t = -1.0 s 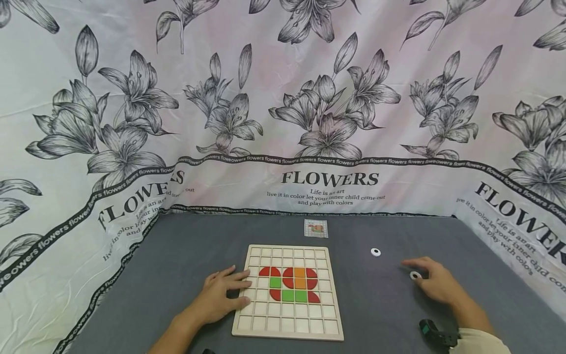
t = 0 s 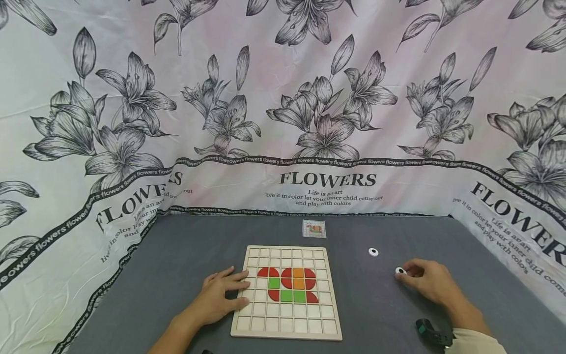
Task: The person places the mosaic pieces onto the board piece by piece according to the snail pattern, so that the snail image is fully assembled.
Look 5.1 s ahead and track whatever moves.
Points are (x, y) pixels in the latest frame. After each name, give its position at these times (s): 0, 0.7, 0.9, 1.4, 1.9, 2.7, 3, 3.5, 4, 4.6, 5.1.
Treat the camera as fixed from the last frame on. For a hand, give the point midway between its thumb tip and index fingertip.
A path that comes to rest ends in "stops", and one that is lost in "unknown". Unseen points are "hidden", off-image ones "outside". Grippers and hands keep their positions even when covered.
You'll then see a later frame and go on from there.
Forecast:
white round eye piece with black pupil: (401, 270) (381, 261) (369, 255) (327, 246) (291, 245) (277, 258) stops
right hand: (401, 273) (382, 264) (370, 258) (330, 248) (293, 249) (277, 260) (277, 261) (280, 261) (281, 257) (309, 229) (359, 221)

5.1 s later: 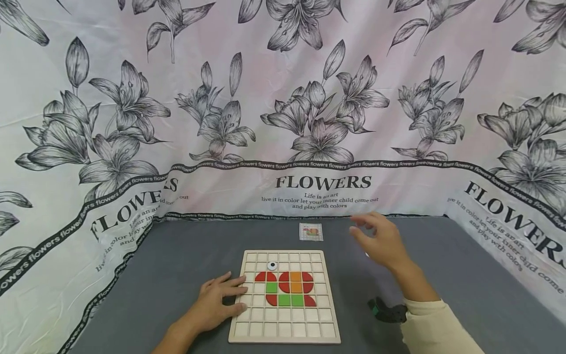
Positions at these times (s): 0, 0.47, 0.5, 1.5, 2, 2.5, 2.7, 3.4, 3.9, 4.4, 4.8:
white round eye piece with black pupil: (369, 253) (369, 253) (369, 253) (370, 254) (362, 246) (347, 237) (337, 236) (292, 240) (269, 245) (263, 253) (263, 259)
right hand: (354, 223) (372, 231) (373, 232) (373, 253) (365, 245) (350, 238) (340, 238) (296, 242) (273, 246) (268, 252) (266, 259)

